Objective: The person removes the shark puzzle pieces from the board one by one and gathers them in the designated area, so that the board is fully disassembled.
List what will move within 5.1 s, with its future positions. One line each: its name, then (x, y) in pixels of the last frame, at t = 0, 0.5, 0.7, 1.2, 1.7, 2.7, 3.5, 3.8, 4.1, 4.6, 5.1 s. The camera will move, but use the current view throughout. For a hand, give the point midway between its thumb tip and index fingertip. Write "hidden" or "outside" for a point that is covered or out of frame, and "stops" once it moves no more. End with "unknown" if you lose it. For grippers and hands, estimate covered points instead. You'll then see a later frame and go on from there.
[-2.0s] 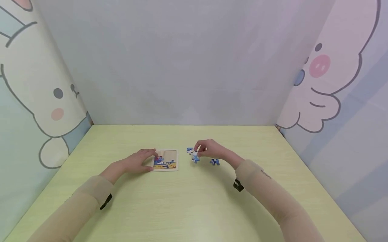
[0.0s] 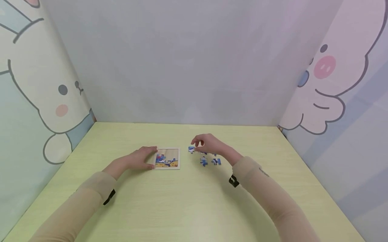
purple and pink puzzle piece: (160, 158) (160, 158) (160, 158) (160, 158) (160, 158) (160, 158) (160, 156) (164, 154) (170, 153) (183, 154) (191, 159)
right hand: (193, 148) (178, 147) (174, 149) (165, 153) (161, 158) (161, 160) (161, 155) (165, 153) (171, 151) (184, 154) (192, 160)

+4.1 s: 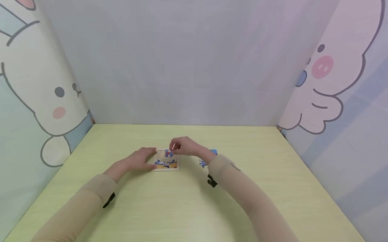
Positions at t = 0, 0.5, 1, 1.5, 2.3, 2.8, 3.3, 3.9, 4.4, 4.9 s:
purple and pink puzzle piece: (169, 154) (181, 156) (190, 160) (192, 162) stops
right hand: (170, 153) (183, 155) (191, 161) (194, 162) (187, 157) (179, 159) (173, 163) (173, 166) (172, 165) (173, 162)

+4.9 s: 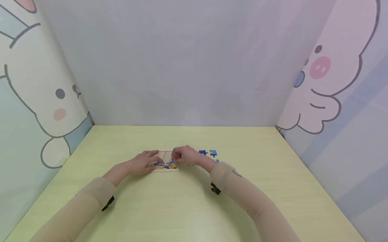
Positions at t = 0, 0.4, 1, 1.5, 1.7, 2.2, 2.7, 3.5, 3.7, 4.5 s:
orange and blue corner puzzle piece: (173, 164) (175, 162) (190, 160) (203, 163) (208, 166) (218, 172) (219, 174) stops
right hand: (173, 162) (175, 160) (189, 158) (202, 161) (208, 164) (218, 170) (219, 172) (211, 163) (206, 161) (179, 157)

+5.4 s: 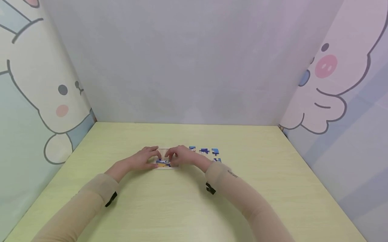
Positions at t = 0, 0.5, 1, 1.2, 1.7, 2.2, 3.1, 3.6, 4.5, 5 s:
dark blue, white and yellow puzzle piece: (167, 164) (167, 164) (167, 163) (167, 163) (167, 163) (171, 161) (191, 160) (201, 166) (207, 174) (207, 174)
right hand: (167, 162) (165, 164) (165, 164) (165, 164) (166, 162) (169, 159) (189, 159) (201, 166) (206, 175) (204, 172)

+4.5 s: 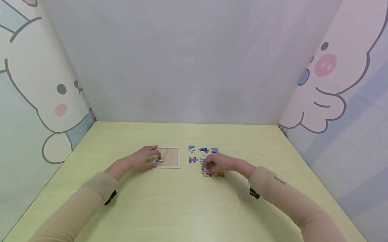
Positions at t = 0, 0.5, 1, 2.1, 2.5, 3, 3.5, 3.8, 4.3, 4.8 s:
right hand: (205, 174) (204, 171) (194, 163) (167, 161) (163, 164) (160, 164) (160, 163) (160, 162) (159, 160) (165, 156)

